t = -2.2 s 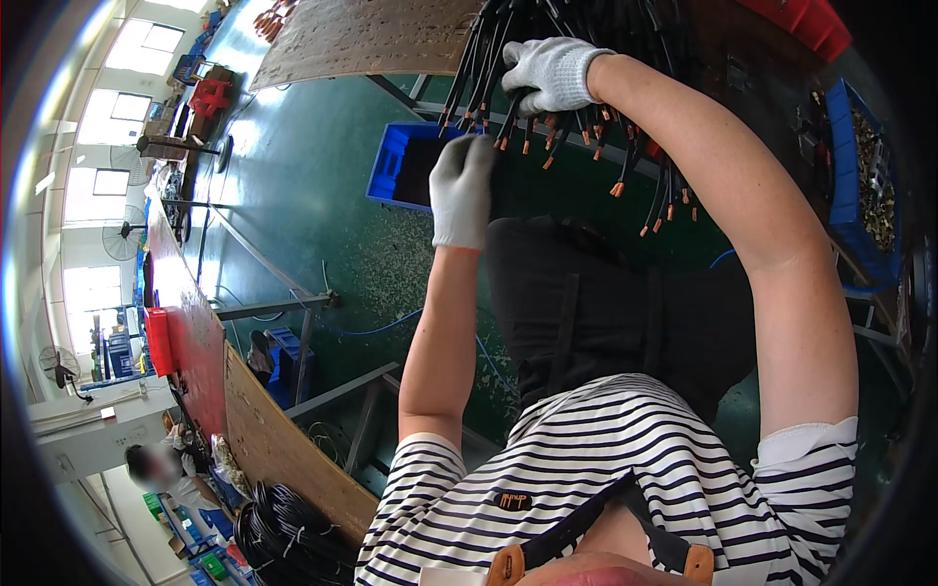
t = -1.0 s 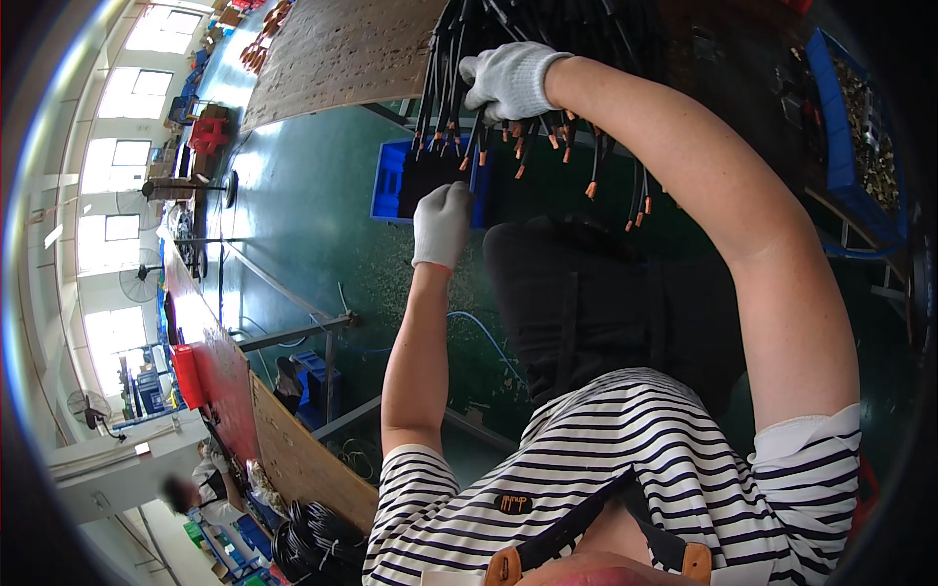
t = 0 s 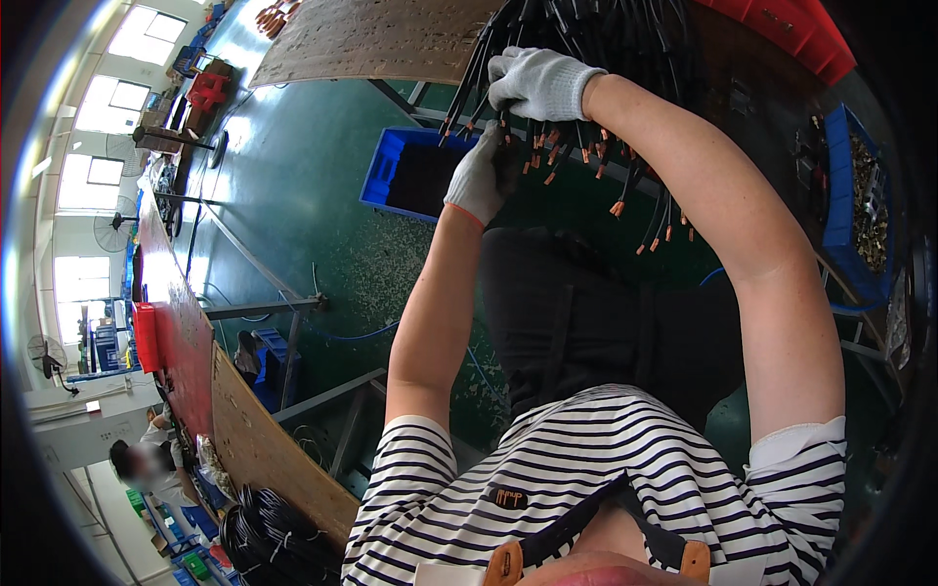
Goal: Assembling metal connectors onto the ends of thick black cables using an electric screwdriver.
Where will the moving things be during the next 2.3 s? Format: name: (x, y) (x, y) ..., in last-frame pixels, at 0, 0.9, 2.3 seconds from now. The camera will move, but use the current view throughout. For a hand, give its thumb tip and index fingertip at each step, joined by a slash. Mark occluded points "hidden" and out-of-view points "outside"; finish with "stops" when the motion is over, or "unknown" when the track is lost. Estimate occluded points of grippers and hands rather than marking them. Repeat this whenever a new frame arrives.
left hand: (491, 123)/(506, 139) (444, 166)/(457, 167) (458, 117)/(471, 144)
right hand: (515, 107)/(500, 104) (516, 107)/(511, 97) (501, 105)/(465, 94)

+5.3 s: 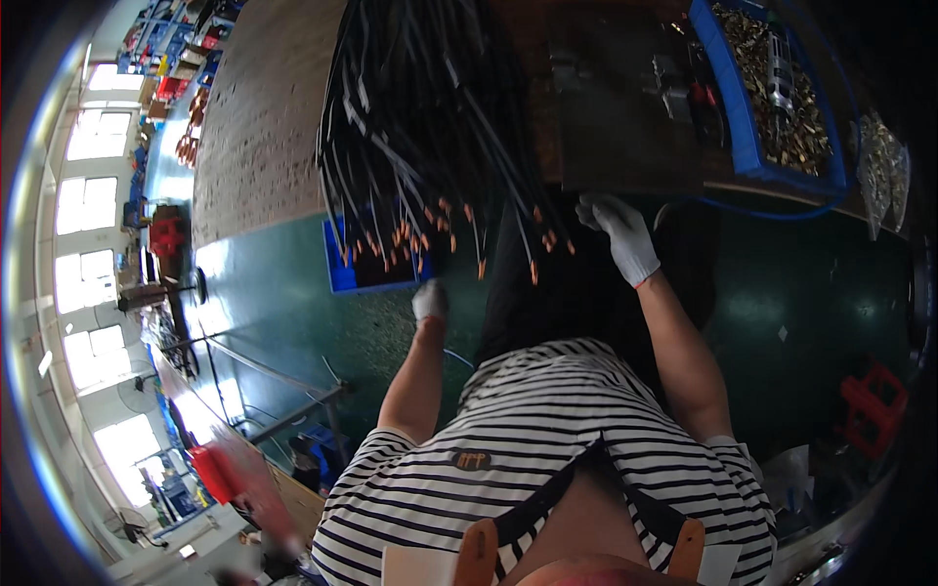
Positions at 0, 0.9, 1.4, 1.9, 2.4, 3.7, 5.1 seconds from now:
bundle of black cables: (422, 103) (418, 46) (415, 61) (409, 81) (415, 48) (407, 34) (407, 34)
black cable with rubber sleeve: hidden hidden hidden hidden hidden (431, 137) (404, 73)
left hand: (441, 283)/(436, 289) (403, 122)/(333, 107) (374, 155)/(325, 136) (380, 181)/(333, 135) (408, 139)/(401, 98) (424, 171)/(423, 151) (530, 70)/(536, 56)
right hand: (599, 205)/(583, 200) (483, 192)/(483, 185) (473, 236)/(487, 219) (458, 230)/(460, 227) (465, 230)/(496, 236) (446, 116)/(448, 116) (748, 58)/(745, 47)

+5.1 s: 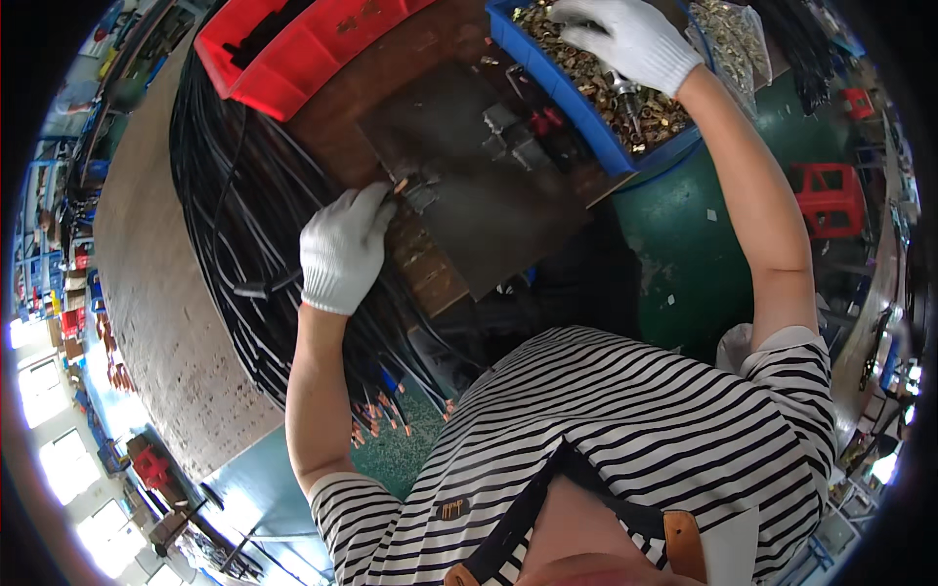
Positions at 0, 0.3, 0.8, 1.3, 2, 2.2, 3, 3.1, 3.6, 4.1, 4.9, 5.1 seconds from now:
black cable with rubber sleeve: (286, 281) (288, 273) (278, 283) (303, 265) (291, 276) (290, 282) (291, 278) (290, 280) (291, 279) stops
brass connector: hidden hidden (582, 25) (488, 161) (493, 122) (443, 143) (420, 152) (418, 154) (420, 156) (425, 157) (415, 169) (412, 168)
left hand: (383, 207)/(380, 188) (378, 198)/(375, 181) (374, 199)/(365, 180) (415, 191)/(403, 169) (392, 196)/(390, 170) (390, 205)/(390, 173) (382, 199)/(389, 164) (382, 200)/(389, 165) (384, 201)/(391, 166) (382, 210)/(396, 162) (393, 195)/(390, 178) (390, 189)/(388, 175)
right hand: (564, 56)/(554, 42) (568, 60)/(552, 43) (572, 36)/(570, 26) (495, 170)/(485, 157) (506, 119)/(490, 108) (460, 138)/(438, 126) (433, 143)/(414, 147) (432, 144)/(413, 148) (433, 147)/(414, 148) (439, 148)/(420, 148) (422, 161)/(415, 155) (422, 160)/(414, 148)

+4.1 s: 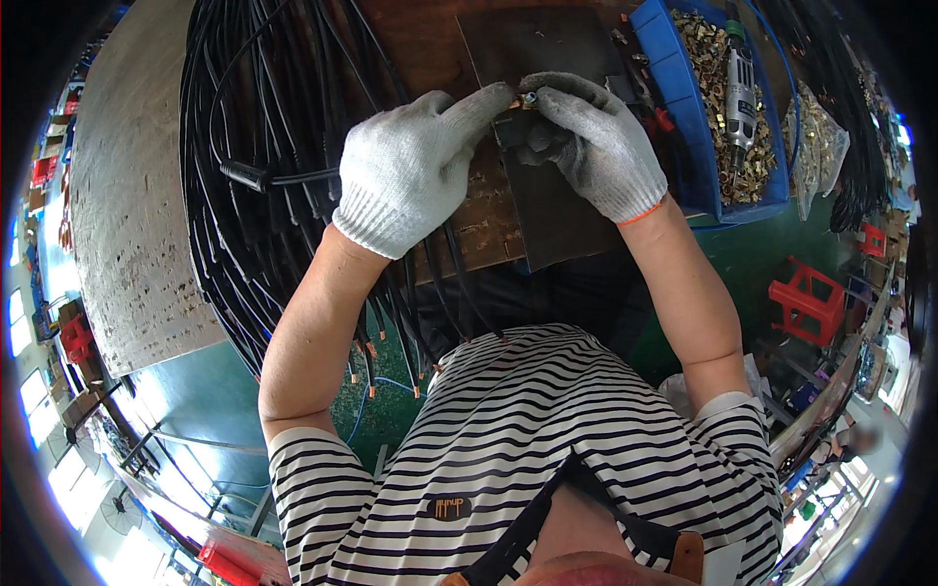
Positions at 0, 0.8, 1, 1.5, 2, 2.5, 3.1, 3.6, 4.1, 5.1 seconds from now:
brass connector: (528, 100) (504, 106) (498, 103) (502, 109) (508, 109) (505, 108) (505, 109) (505, 108) (506, 110) (491, 101)
silver electric screwdriver: (740, 97) (740, 97) (740, 97) (740, 97) (740, 97) (783, 88) (556, 84) (501, 97) (504, 96) (767, 100)
left hand: (445, 135)/(491, 88) (465, 124)/(467, 103) (464, 115)/(463, 98) (470, 122)/(472, 111) (476, 120)/(474, 106) (471, 121)/(468, 105) (470, 119)/(467, 104) (471, 118)/(465, 103) (471, 117)/(464, 102) (450, 117)/(445, 98)
right hand: (551, 98)/(524, 87) (519, 102)/(507, 91) (516, 100)/(511, 84) (510, 103)/(508, 87) (742, 71)/(771, 47) (793, 64)/(765, 49) outside (492, 64)/outside (482, 36)/outside (763, 31)/(759, 37)

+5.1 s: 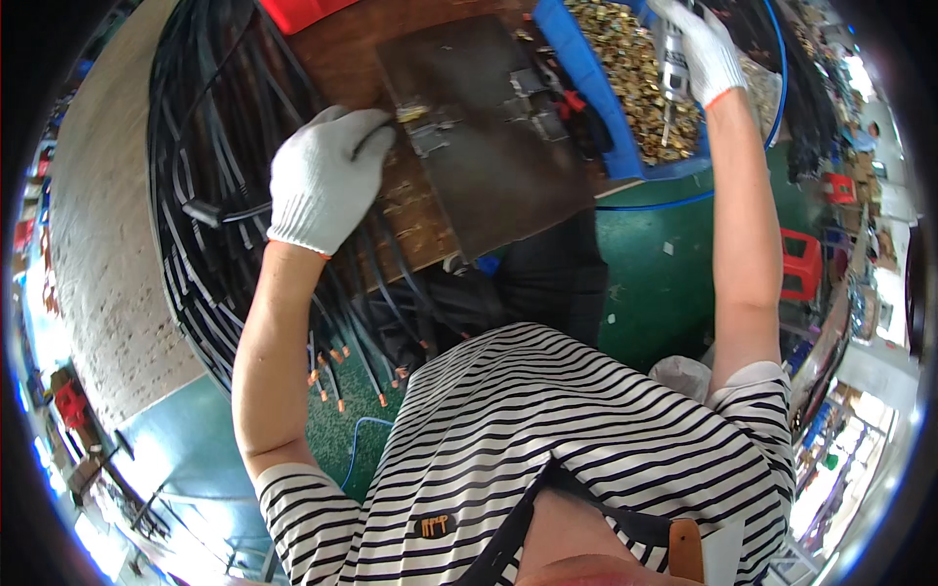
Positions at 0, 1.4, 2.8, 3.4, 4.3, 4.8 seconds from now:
black cable with rubber sleeve: (246, 212) (362, 158) (531, 206) (537, 202) (588, 198) (578, 188)
brass connector: (410, 113) (532, 54) (617, 278) (630, 274) (640, 205) (613, 193)
silver electric screwdriver: (673, 56) (668, 88) stops
left hand: (375, 132)/(371, 118) (302, 193)/(288, 123) (453, 187)/(489, 124) (458, 184)/(491, 123) (559, 217)/(585, 165) (539, 190)/(573, 152)
right hand: outside/(661, 2) (553, 39)/(528, 34) (611, 306)/(644, 299) (620, 289)/(651, 294) (649, 229)/(649, 199) (625, 201)/(618, 176)

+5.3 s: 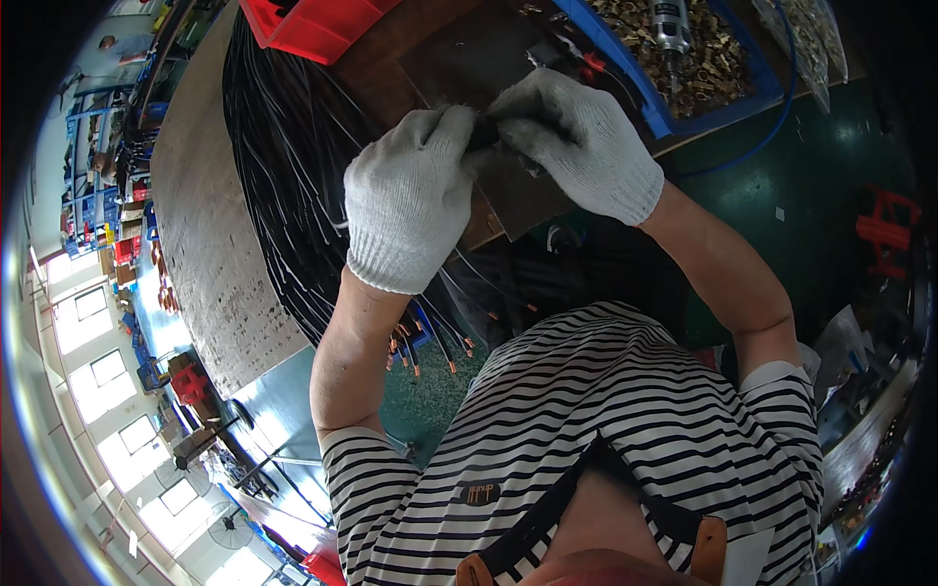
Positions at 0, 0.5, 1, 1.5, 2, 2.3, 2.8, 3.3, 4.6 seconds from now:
black cable with rubber sleeve: (476, 136) (467, 131) (479, 151) (475, 227) (480, 217) (427, 130) (354, 40) (360, 82) hidden
brass connector: (538, 138) (494, 121) (507, 141) (497, 226) (525, 214) (506, 177) (480, 130) (457, 91) hidden
left hand: (466, 159)/(462, 123) (459, 159)/(458, 109) (498, 169)/(476, 118) (502, 226)/(472, 176) (493, 224)/(484, 185) (432, 149)/(450, 100) (381, 1)/(428, 30) (315, 45)/(354, 49) (228, 215)/(269, 185)
right hand: (512, 122)/(496, 113) (498, 93)/(465, 103) (533, 91)/(487, 94) (512, 253)/(465, 201) (491, 237)/(478, 181) (515, 107)/(516, 69) (502, 52)/(490, 56) (458, 105)/(474, 57) (478, 46)/(478, 22)

